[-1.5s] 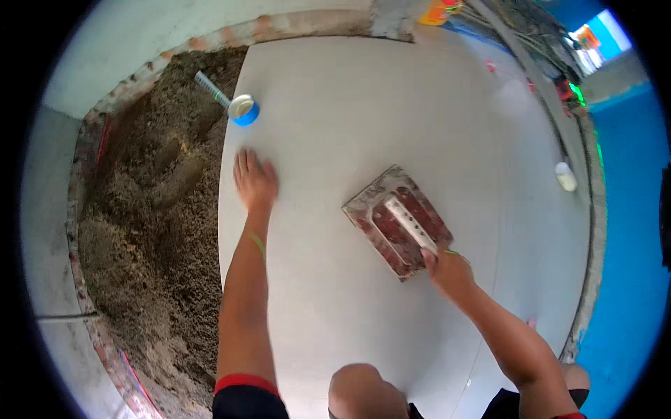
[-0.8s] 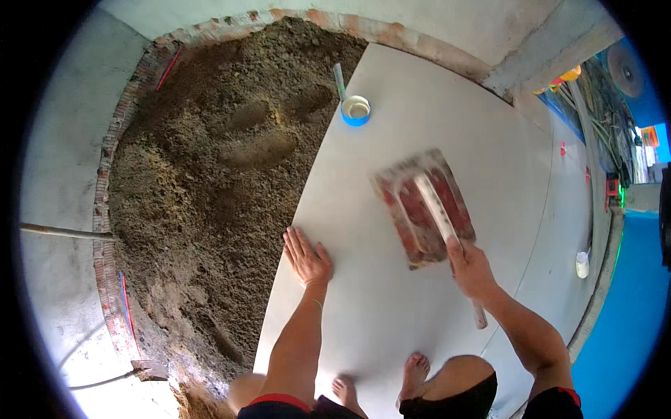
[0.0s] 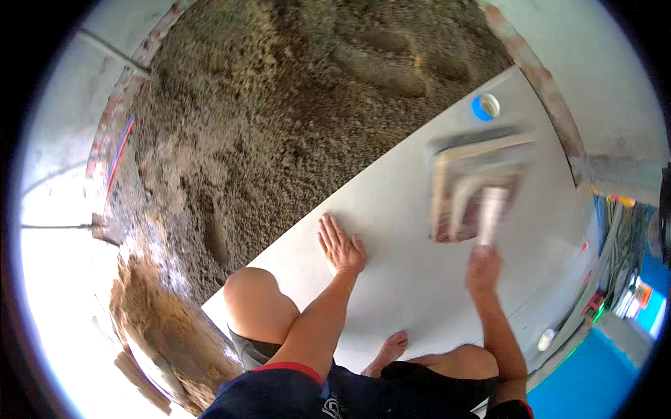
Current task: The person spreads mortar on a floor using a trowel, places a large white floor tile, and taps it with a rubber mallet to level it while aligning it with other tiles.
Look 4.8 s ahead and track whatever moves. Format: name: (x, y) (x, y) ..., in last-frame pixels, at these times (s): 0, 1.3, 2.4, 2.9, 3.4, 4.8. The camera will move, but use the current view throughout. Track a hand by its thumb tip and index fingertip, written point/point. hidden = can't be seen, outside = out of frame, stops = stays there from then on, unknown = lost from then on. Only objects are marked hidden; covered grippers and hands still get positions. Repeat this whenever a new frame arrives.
red tile-beating paddle with white handle: (478, 191) (488, 174) (590, 148) (581, 140) (513, 145) (525, 176)
left hand: (354, 235)/(331, 218) (342, 242)/(318, 224) (441, 168)/(433, 136) (435, 168)/(427, 136) (431, 164)/(430, 132) (381, 203)/(386, 172)
right hand: (477, 247)/(477, 245) (516, 239)/(499, 254) (575, 195)/(561, 200) (572, 179)/(557, 193) (516, 161)/(499, 184) (545, 219)/(522, 241)

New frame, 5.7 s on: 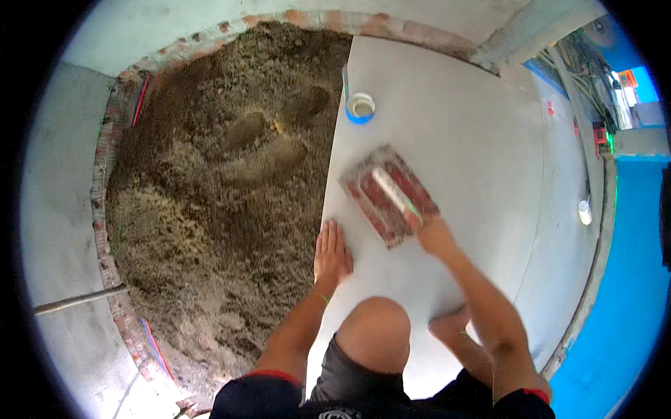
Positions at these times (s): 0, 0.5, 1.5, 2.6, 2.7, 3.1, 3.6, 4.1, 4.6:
red tile-beating paddle with white handle: (389, 196) (382, 195) (423, 213) (426, 140) (491, 126) (412, 158) (447, 71) (428, 104) (428, 151)
left hand: (348, 252)/(336, 227) (352, 254)/(342, 230) (342, 251)/(334, 229) (334, 252)/(321, 229) (340, 251)/(327, 227) (365, 171)/(348, 145) (365, 173)/(350, 147) unknown
right hand: (410, 215)/(421, 232) (411, 217)/(422, 229) (431, 233)/(432, 250) (475, 181)/(463, 213) (516, 197)/(496, 206) (425, 175)/(427, 200) (474, 118)/(466, 124) (452, 122)/(451, 141) (444, 182)/(439, 206)

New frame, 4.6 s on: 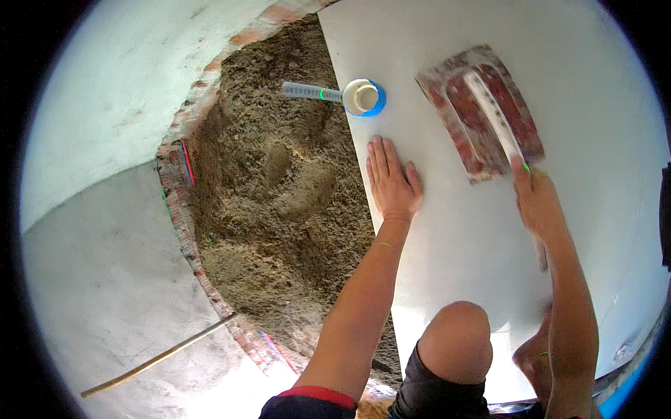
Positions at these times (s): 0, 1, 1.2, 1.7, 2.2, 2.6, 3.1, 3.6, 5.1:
red tile-beating paddle with white handle: (483, 115) (581, 111) (468, 175) (459, 181) (459, 177) (498, 130) (425, 1) outside (643, 230)
left hand: (410, 165)/(383, 140) (430, 261)/(404, 240) (437, 259)/(412, 238) (431, 254)/(406, 233) (432, 257)/(406, 237) (431, 212)/(398, 189) (424, 192)/(389, 169) (419, 197)/(384, 175) (427, 170)/(395, 137)
right hand: (516, 160)/(519, 190) (594, 273)/(579, 265) (499, 215)/(518, 215) (483, 211)/(501, 217) (494, 204)/(516, 232) (519, 167)/(537, 179) (519, 64)/(533, 129) (474, 30)/(502, 87) (641, 268)/(630, 278)

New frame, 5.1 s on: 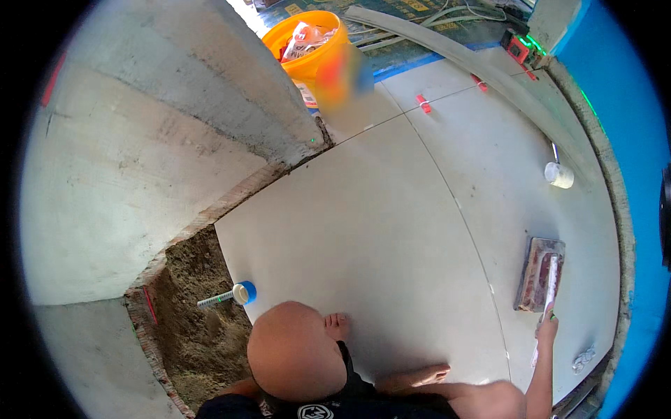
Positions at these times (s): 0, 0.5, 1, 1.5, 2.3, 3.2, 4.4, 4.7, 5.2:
red tile-beating paddle with white handle: (542, 275) (552, 283) (549, 280) (548, 283) (545, 278) (582, 312) (648, 289) (600, 261) (565, 296)
left hand: (295, 327)/(273, 311) (379, 168)/(356, 144) (417, 190)/(400, 154) (437, 186)/(428, 154) (388, 225)/(394, 193) (480, 336)/(501, 315) unknown
right hand: (553, 305)/(543, 320) (560, 313)/(557, 320) (558, 306)/(555, 319) (555, 312)/(551, 322) (472, 330)/(499, 328) (573, 355)/(558, 357) unknown

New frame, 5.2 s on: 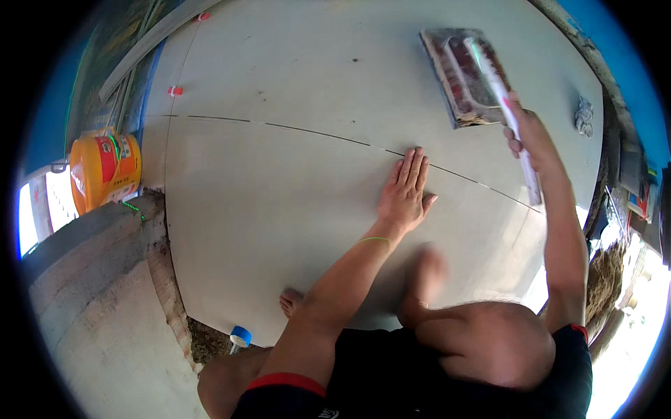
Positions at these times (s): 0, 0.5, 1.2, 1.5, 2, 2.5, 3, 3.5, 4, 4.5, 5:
red tile-beating paddle with white handle: (469, 79) (456, 67) (465, 67) (257, 116) (248, 209) (257, 198) (257, 198) hidden hidden hidden hidden
blue tape roll with upright metal ruler: (240, 336) (240, 336) (240, 336) (240, 336) (240, 336) (271, 347) (301, 377) (448, 372) (505, 323) stops
left hand: (436, 195)/(425, 159) (440, 201)/(428, 166) (270, 362)/(263, 363) (289, 330)/(270, 330) (254, 330)/(246, 348) (285, 339)/(266, 346) (309, 370)/(306, 378) (434, 368)/(457, 366) (491, 298)/(518, 290) (518, 241)/(538, 225) (548, 215)/(562, 195)
right hand: (512, 97)/(509, 126) (504, 109)/(502, 123) (505, 87)/(512, 108) (359, 87)/(389, 107) (252, 195)/(280, 173) (215, 297)/(214, 286) (213, 307)/(195, 300) (210, 301)/(199, 299) (248, 359)/(235, 349) (417, 398)/(415, 396) (504, 388)/(503, 386)

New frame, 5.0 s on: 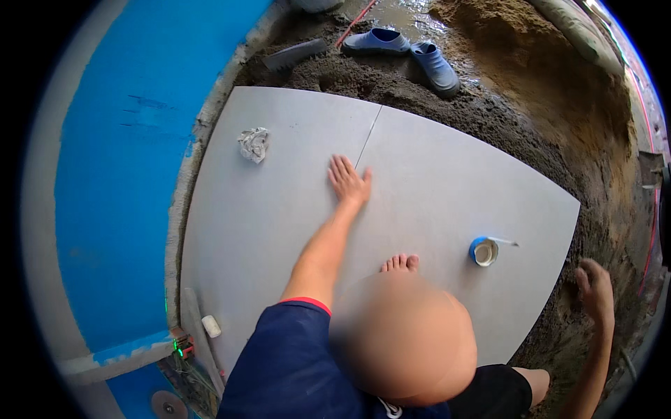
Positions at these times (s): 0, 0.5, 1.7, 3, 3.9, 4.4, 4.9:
steel trowel with wooden handle: (295, 54) (295, 54) (278, 55) (523, 397) outside (525, 354) (534, 321)
left hand: (367, 169)/(340, 155) (310, 111)/(289, 113) (316, 111)/(294, 112) (447, 85)/(439, 62) (549, 251)/(552, 227) (553, 252)/(556, 229) (552, 254)/(556, 231)
right hand: (582, 271)/(583, 265) (403, 112)/(403, 114) (302, 49)/(304, 47) (517, 411)/(517, 410) outside (542, 351)/(533, 362) (550, 314)/(543, 326)

